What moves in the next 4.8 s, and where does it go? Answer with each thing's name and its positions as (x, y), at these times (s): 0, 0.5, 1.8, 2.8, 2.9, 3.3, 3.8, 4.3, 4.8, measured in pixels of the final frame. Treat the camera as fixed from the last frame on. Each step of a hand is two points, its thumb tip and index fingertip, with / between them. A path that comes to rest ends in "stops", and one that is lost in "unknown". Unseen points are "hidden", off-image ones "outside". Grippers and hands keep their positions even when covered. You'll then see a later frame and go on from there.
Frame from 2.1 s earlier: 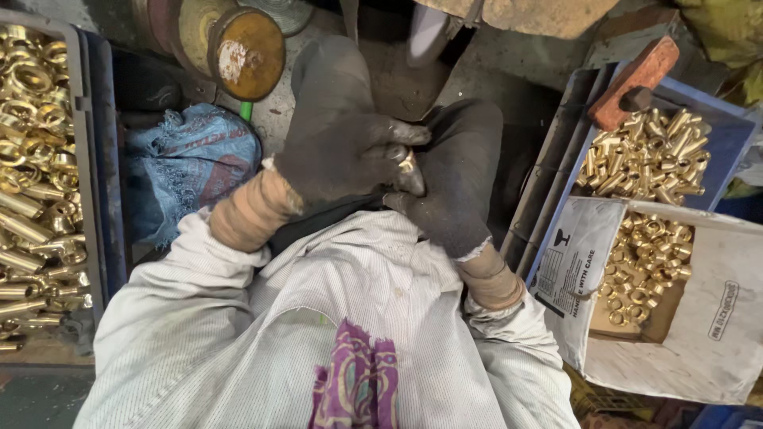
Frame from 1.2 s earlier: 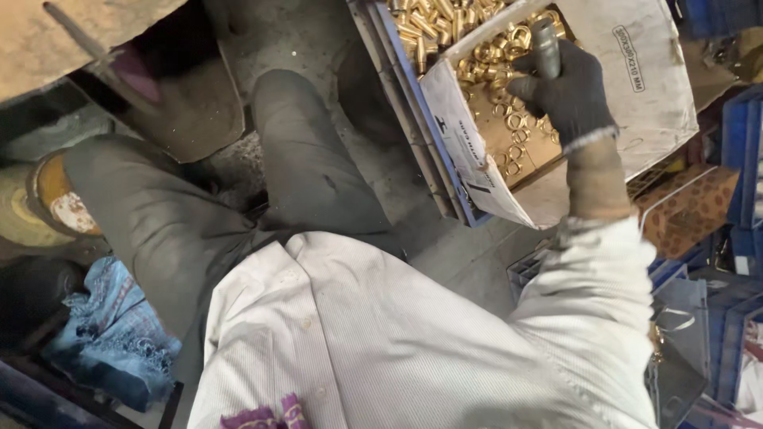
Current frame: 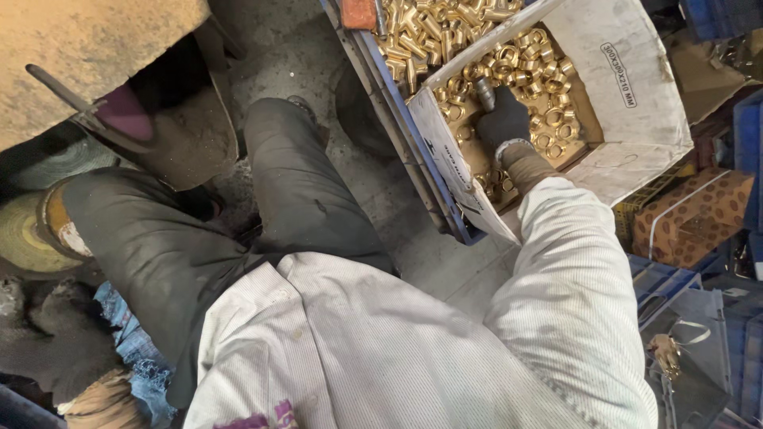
steel mandrel rod: (486, 95) (486, 97) (210, 250) (238, 255) (239, 258) (231, 264) (230, 265) (251, 244) (194, 229)
brass ring nut: hidden hidden (186, 246) (224, 247) (226, 250) (217, 255) (215, 258) (232, 236) (150, 227)
dark lump of polishing compound: outside outside outside (241, 110) (197, 153) (149, 167) (162, 154) hidden hidden
left hand: (55, 299)/(14, 310) (65, 287)/(48, 273) (182, 268)/(182, 232) (213, 256)/(237, 224) (213, 253)/(238, 226) (202, 251)/(228, 231) (202, 261)/(227, 233) (217, 232)/(235, 217) (179, 245)/(179, 222)
right hand: (472, 117)/(487, 99) (482, 110)/(490, 91) (201, 278)/(200, 243) (218, 119)/(230, 119) (187, 167)/(185, 152) (136, 181)/(139, 180) (151, 167)/(150, 148) outside (216, 226)/(200, 204)

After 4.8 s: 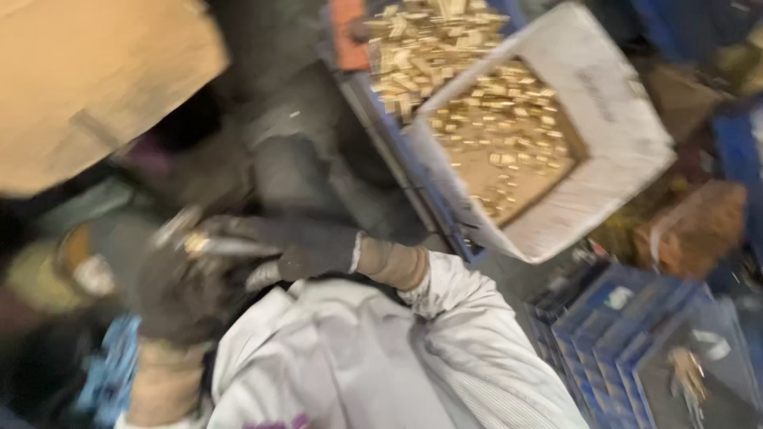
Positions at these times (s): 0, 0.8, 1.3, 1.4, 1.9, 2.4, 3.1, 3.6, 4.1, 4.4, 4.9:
steel mandrel rod: (235, 248) (191, 220) (197, 202) (197, 199) (202, 194) (202, 194) (188, 198) stops
brass ring nut: (197, 244) (169, 230) (185, 206) (185, 204) (191, 199) (190, 199) (177, 203) stops
left hand: (222, 262)/(225, 240) (132, 223)/(119, 212) (141, 200)/(137, 184) (142, 197)/(137, 184) (186, 208)/(156, 189) (192, 199)/(155, 187) (148, 196)/(135, 183) (134, 197)/(126, 182) (152, 198)/(147, 185) (142, 193)/(134, 182) (132, 196)/(124, 182)
right hand: (252, 246)/(240, 225) (208, 223)/(194, 212) (209, 202)/(206, 191) (211, 202)/(207, 190) (202, 196)/(193, 185) (196, 196)/(196, 189) (186, 202)/(176, 191) (187, 200)/(182, 192) (185, 203)/(183, 193) (191, 202)/(187, 192) (194, 200)/(189, 189)

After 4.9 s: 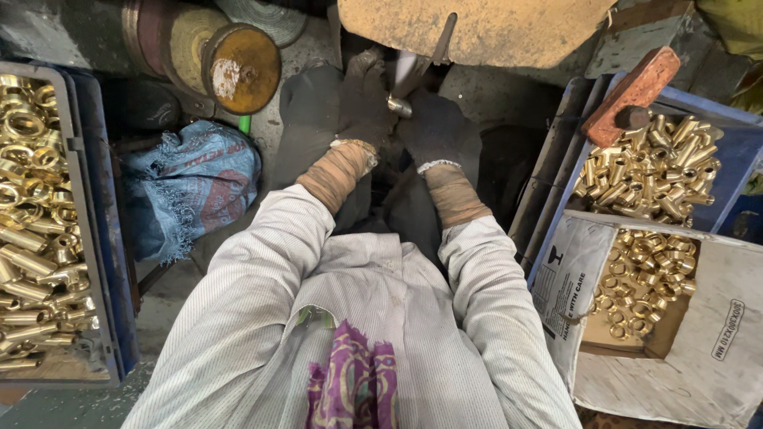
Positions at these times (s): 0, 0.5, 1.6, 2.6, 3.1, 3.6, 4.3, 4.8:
steel mandrel rod: (404, 110) (402, 108) (406, 107) (403, 161) (396, 227) (395, 228) (345, 225) (414, 212)
brass ring nut: (393, 104) (391, 102) (395, 103) (397, 141) (403, 190) (401, 191) (251, 152) hidden
left hand: (377, 71)/(381, 55) (375, 68)/(381, 54) (379, 69)/(385, 56) (399, 116)/(412, 101) (418, 175)/(443, 158) (411, 174)/(433, 163) (267, 172)/(269, 156) (21, 92)/(20, 89)
right hand: (407, 114)/(410, 103) (407, 112)/(404, 97) (410, 111)/(407, 95) (392, 183)/(406, 158) (381, 248)/(363, 235) (384, 251)/(364, 222) (337, 253)/(336, 213) (399, 243)/(392, 213)

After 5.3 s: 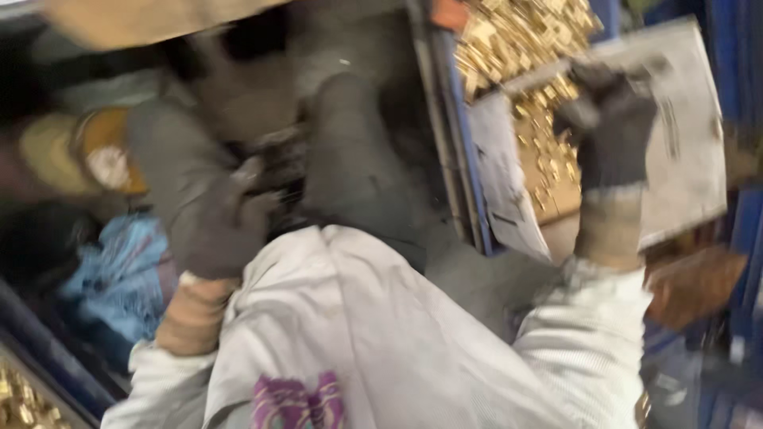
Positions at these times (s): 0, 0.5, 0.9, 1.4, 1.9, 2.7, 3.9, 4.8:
steel mandrel rod: (579, 114) (540, 129) (606, 124) (367, 165) (289, 206) (297, 213) (254, 197) (281, 168)
brass ring nut: hidden hidden (569, 145) (315, 202) (275, 195) (279, 197) (225, 181) (262, 152)
dark lump of polishing compound: (396, 8) (396, 8) (396, 8) (396, 8) (396, 8) (369, 59) (313, 87) outside
left hand: (263, 196)/(250, 171) (280, 182)/(275, 162) (305, 179)/(301, 155) (325, 218)/(319, 163) (278, 209)/(287, 177) (263, 189)/(284, 168) (226, 199)/(209, 144) (174, 182)/(215, 132)
right hand: (586, 84)/(582, 81) (537, 145)/(549, 122) (584, 136)/(604, 114) (332, 192)/(325, 152) (279, 223)/(276, 209) (364, 60)/(372, 45) (293, 91)/(304, 73) (281, 198)/(266, 168)

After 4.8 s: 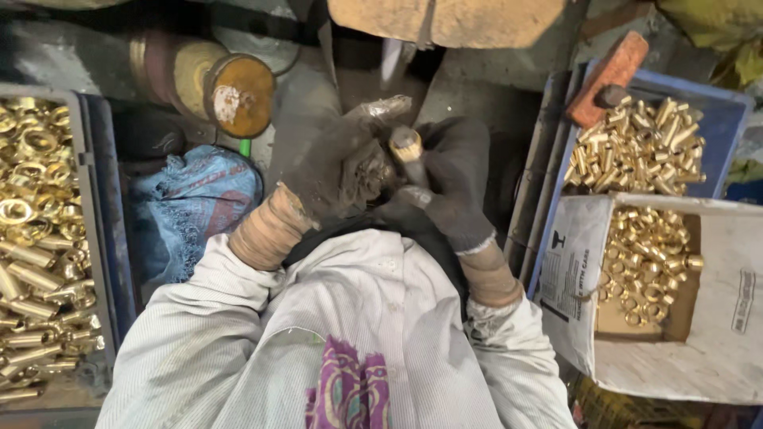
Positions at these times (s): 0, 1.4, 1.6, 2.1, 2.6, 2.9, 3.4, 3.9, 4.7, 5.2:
steel mandrel rod: (414, 167) (382, 117) stops
brass ring nut: (407, 148) (371, 114) stops
left hand: (355, 135)/(393, 114) (355, 90)/(359, 75) (357, 88)/(360, 72) (353, 78)/(356, 59) (353, 86)/(356, 71) (353, 92)/(357, 75) (353, 91)/(356, 75) (352, 89)/(356, 74) (356, 88)/(360, 73) (368, 117)/(357, 94)
right hand: (401, 191)/(401, 161) (390, 124)/(388, 110) (391, 123)/(387, 108) (390, 123)/(388, 111) (390, 128)/(388, 111) (390, 128)/(387, 112) (390, 127)/(388, 113) (390, 129)/(389, 115) (383, 118)/(386, 105) (385, 115)/(391, 109)

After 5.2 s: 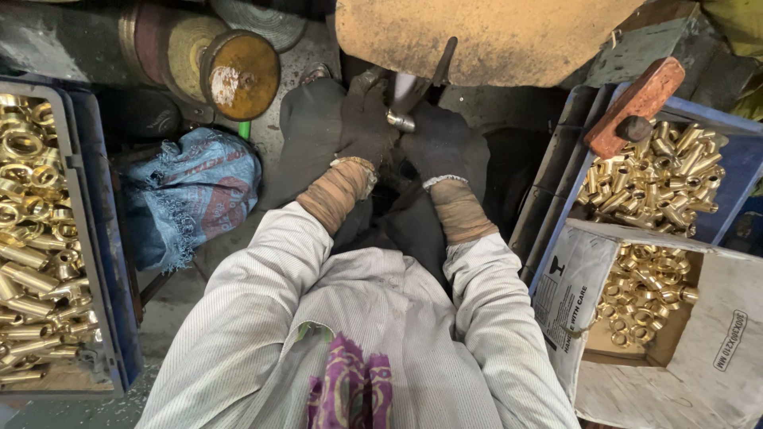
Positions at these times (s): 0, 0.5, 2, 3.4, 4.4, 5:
steel mandrel rod: (405, 123) (404, 121) (403, 123) (401, 235) (396, 121) (394, 119)
brass ring nut: (395, 118) (393, 116) (392, 118) (401, 200) (386, 115) (385, 114)
left hand: (386, 120)/(378, 94) (381, 96)/(385, 74) (376, 88)/(381, 74) (418, 173)/(438, 163) (370, 87)/(374, 66) (371, 86)/(377, 72)
right hand: (408, 126)/(414, 119) (410, 131)/(413, 116) (407, 130)/(410, 119) (381, 256)/(375, 226) (398, 128)/(402, 116) (400, 127)/(402, 114)

